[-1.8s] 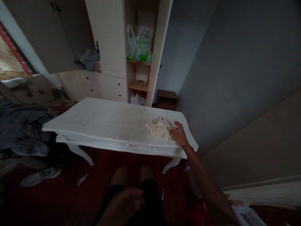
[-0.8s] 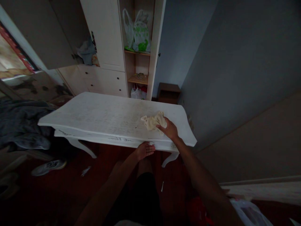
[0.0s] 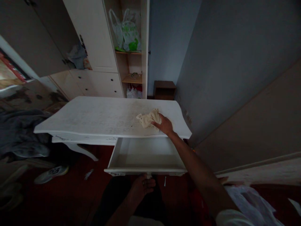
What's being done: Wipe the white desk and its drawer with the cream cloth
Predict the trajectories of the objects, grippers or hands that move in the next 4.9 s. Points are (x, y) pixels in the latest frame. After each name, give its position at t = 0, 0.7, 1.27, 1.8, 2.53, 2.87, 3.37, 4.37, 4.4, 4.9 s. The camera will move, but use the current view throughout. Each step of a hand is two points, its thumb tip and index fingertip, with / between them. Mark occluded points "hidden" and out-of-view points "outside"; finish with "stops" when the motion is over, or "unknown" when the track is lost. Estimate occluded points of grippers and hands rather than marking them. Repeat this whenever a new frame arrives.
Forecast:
cream cloth: (150, 119) (151, 129) (154, 151) (141, 160) (122, 174) (126, 179) (159, 174) (136, 151) (134, 151) (126, 163)
white desk drawer: (147, 156) (148, 165) (149, 165) (149, 165) (150, 164) (149, 164) (148, 164) (151, 166) stops
left hand: (146, 174)/(148, 177) (146, 192)/(150, 196) (146, 195)/(149, 197) (147, 198)/(152, 198) (146, 199)/(152, 198) (146, 199)/(151, 200) (147, 196)/(150, 204) (146, 200)/(150, 192) stops
right hand: (152, 123)/(156, 114) (156, 131)/(158, 128) (159, 147)/(164, 144) unknown

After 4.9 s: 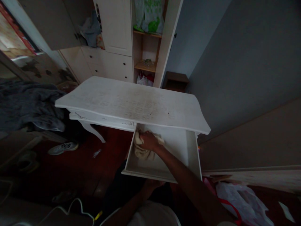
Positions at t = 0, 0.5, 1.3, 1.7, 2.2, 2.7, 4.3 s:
cream cloth: (142, 148) (153, 154) (171, 164) (177, 149) (172, 139) (148, 135) (148, 133)
left hand: (163, 183)/(163, 178) (162, 183)/(163, 179) (161, 182)/(163, 186) stops

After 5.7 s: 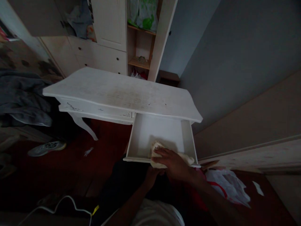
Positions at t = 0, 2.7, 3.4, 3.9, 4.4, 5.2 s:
cream cloth: (161, 155) (165, 140) (167, 141) (158, 142) (151, 143) (157, 148)
white desk drawer: (161, 139) hidden (155, 147) (159, 146) (162, 145) (162, 141)
right hand: (166, 167)/(152, 160) (178, 129)/(177, 126) (167, 127)/(173, 122) (152, 131)/(158, 120) (138, 130)/(136, 117) (141, 152)/(134, 157)

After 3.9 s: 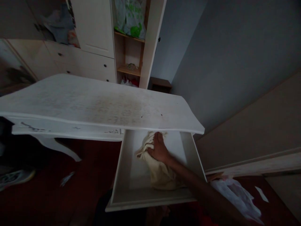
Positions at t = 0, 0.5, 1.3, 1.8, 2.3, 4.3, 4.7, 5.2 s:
cream cloth: (157, 163) (147, 167) (156, 175) hidden hidden (162, 144) (146, 138) (132, 140)
left hand: (161, 198)/(161, 193) (160, 198)/(160, 191) (164, 205)/(167, 208) (164, 204)/(166, 208) (164, 203)/(166, 212) (163, 204)/(165, 212) (164, 204)/(167, 210) (164, 205)/(166, 202)
right hand: (148, 149)/(154, 133) (130, 151)/(128, 133) (134, 185)/(125, 193) unknown

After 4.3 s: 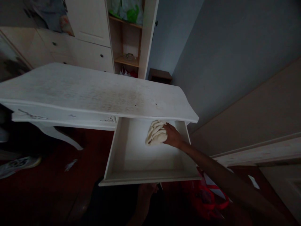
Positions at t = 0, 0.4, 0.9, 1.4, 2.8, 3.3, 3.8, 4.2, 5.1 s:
cream cloth: (157, 132) (141, 127) (126, 128) (140, 142) hidden (127, 160) (120, 142) (116, 172) (185, 172)
left hand: (153, 183)/(156, 190) (154, 182)/(157, 189) (154, 183)/(157, 182) (154, 182)/(157, 181) (154, 181)/(157, 182) (154, 182)/(157, 181) (155, 184)/(154, 183) unknown
right hand: (162, 139)/(161, 125) (143, 129)/(147, 121) (125, 135)/(127, 127) (139, 141)/(142, 135) unknown

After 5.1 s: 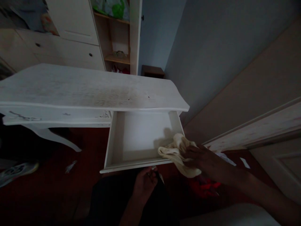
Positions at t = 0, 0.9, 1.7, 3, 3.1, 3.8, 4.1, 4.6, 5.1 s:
cream cloth: (179, 154) (115, 164) (152, 97) (156, 95) stops
white desk drawer: (145, 139) (149, 138) (149, 139) (149, 137) (149, 137) (147, 125) (146, 119) (147, 116) (148, 112)
left hand: (152, 167)/(150, 168) (150, 158)/(152, 159) (153, 165)/(155, 167) (150, 160)/(156, 165) (151, 158)/(156, 164) (150, 132)/(151, 138) (149, 121)/(150, 125) (146, 113)/(147, 117) (138, 107)/(137, 115)
right hand: (192, 165)/(182, 166) (117, 178)/(109, 173) (157, 97)/(154, 92) (158, 103)/(165, 88) (158, 103)/(164, 88) (159, 108)/(164, 89) (159, 107)/(164, 89) stops

